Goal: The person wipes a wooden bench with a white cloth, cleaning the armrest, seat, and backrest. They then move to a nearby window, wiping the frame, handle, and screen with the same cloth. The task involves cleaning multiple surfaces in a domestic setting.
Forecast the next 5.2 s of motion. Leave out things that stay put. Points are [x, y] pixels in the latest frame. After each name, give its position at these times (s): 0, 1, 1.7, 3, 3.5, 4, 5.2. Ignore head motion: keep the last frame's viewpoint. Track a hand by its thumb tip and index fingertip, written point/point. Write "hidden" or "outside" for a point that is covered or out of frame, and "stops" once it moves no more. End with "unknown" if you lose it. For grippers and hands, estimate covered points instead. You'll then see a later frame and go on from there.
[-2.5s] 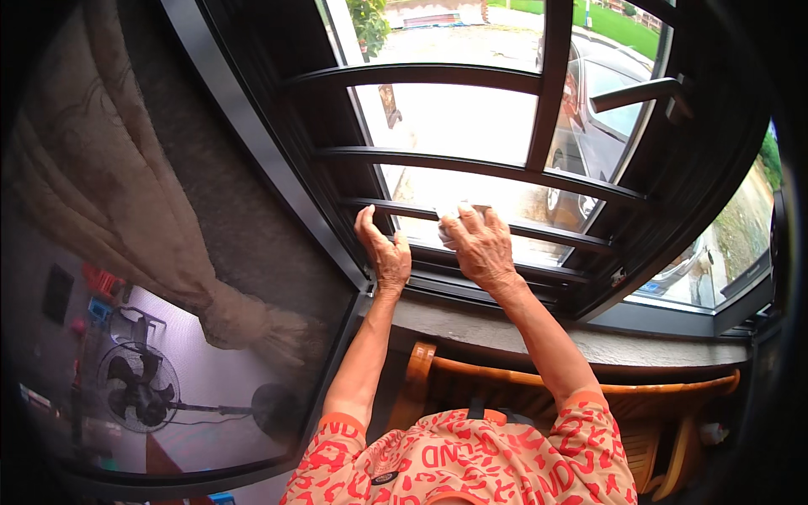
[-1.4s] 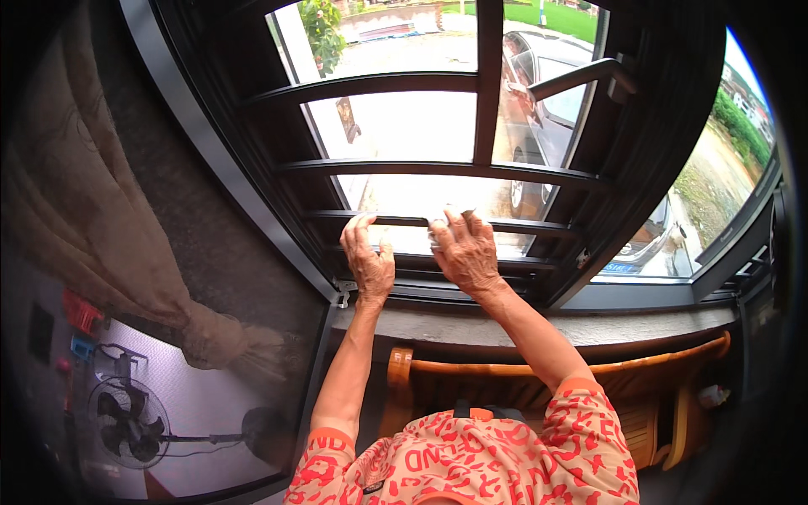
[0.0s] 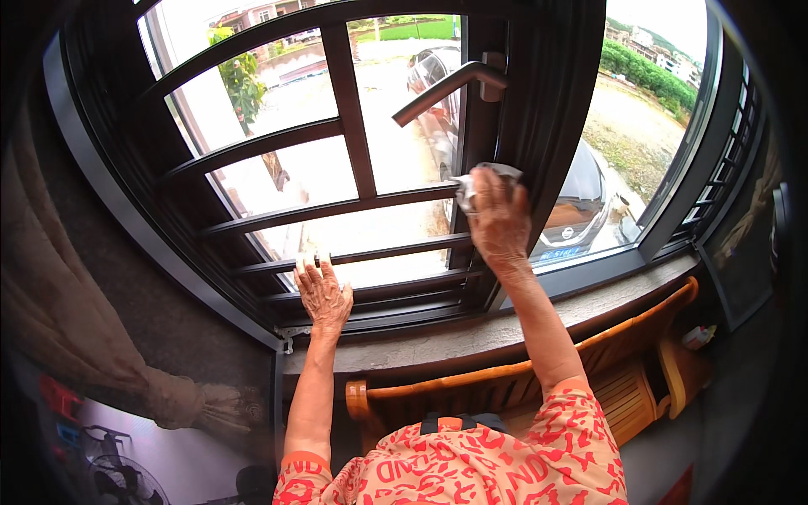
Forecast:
white cloth: [485, 184] [482, 189] [391, 205] [503, 185] [506, 142] [500, 220] [394, 267]
right hand: [473, 203]/[474, 172] [478, 202]/[478, 173] [392, 217]/[386, 191] [510, 185]/[496, 159] [513, 167]/[513, 135] [504, 236]/[505, 212] [400, 270]/[385, 249]

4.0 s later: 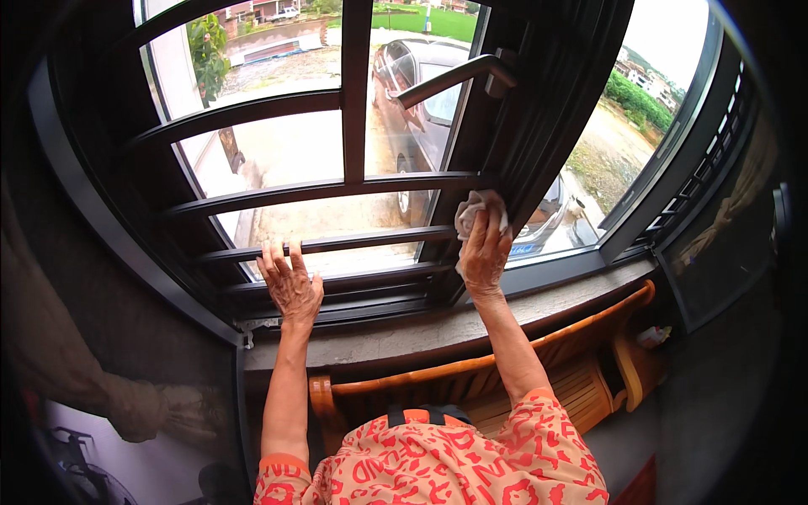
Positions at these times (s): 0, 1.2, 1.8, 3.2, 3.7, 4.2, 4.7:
white cloth: [477, 215] [365, 258] [451, 247] [358, 318] [487, 137] [505, 156] [497, 133]
right hand: [479, 231]/[484, 208] [370, 261]/[357, 239] [450, 255]/[455, 237] [365, 320]/[354, 305] [484, 164]/[499, 131] [510, 172]/[514, 140] [502, 159]/[509, 124]

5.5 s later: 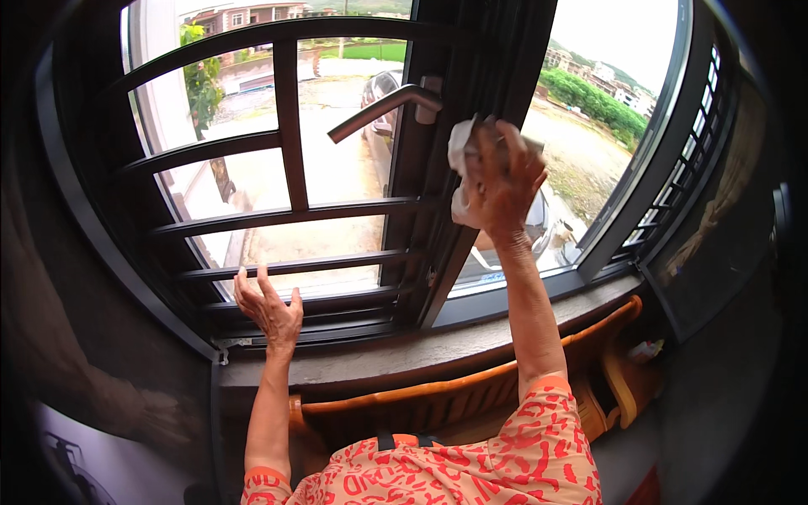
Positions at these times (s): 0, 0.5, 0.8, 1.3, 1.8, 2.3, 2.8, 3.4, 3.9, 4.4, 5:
white cloth: [470, 162] [442, 177] [435, 185] [490, 154] [448, 244] [451, 286] [405, 298] [303, 180] [301, 107] [302, 111] [299, 155]
left hand: [292, 290]/[263, 265] [362, 240]/[347, 207] [358, 234]/[344, 198] [356, 229]/[347, 202] [354, 230]/[350, 201] [371, 238]/[351, 208] [412, 296]/[372, 265] [315, 176]/[291, 159] [314, 108]/[276, 93] [313, 112]/[277, 90] [319, 177]/[283, 137]
right hand: [469, 171]/[476, 133] [447, 187]/[445, 157] [452, 191]/[445, 172] [485, 159]/[504, 140] [449, 261]/[451, 235] [485, 261]/[468, 256] [416, 294]/[403, 277] [463, 178]/[472, 147] [464, 181]/[465, 156] stops

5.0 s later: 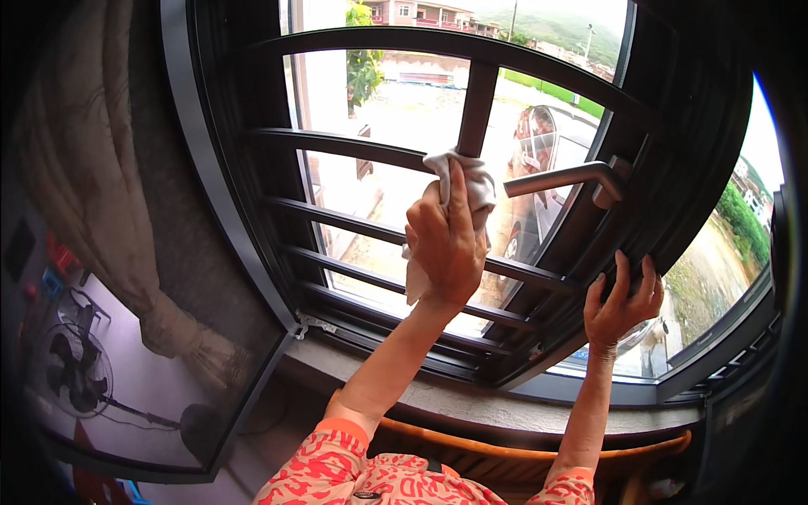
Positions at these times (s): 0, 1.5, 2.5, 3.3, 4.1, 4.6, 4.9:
white cloth: [462, 189] [457, 167] [443, 167] [294, 149] [359, 153] [462, 200] [454, 236]
left hand: [474, 218]/[453, 166] [469, 172]/[441, 151] [456, 186]/[451, 150] [297, 155]/[277, 126] [355, 162]/[355, 133] [478, 210]/[441, 182] [461, 247]/[438, 219]

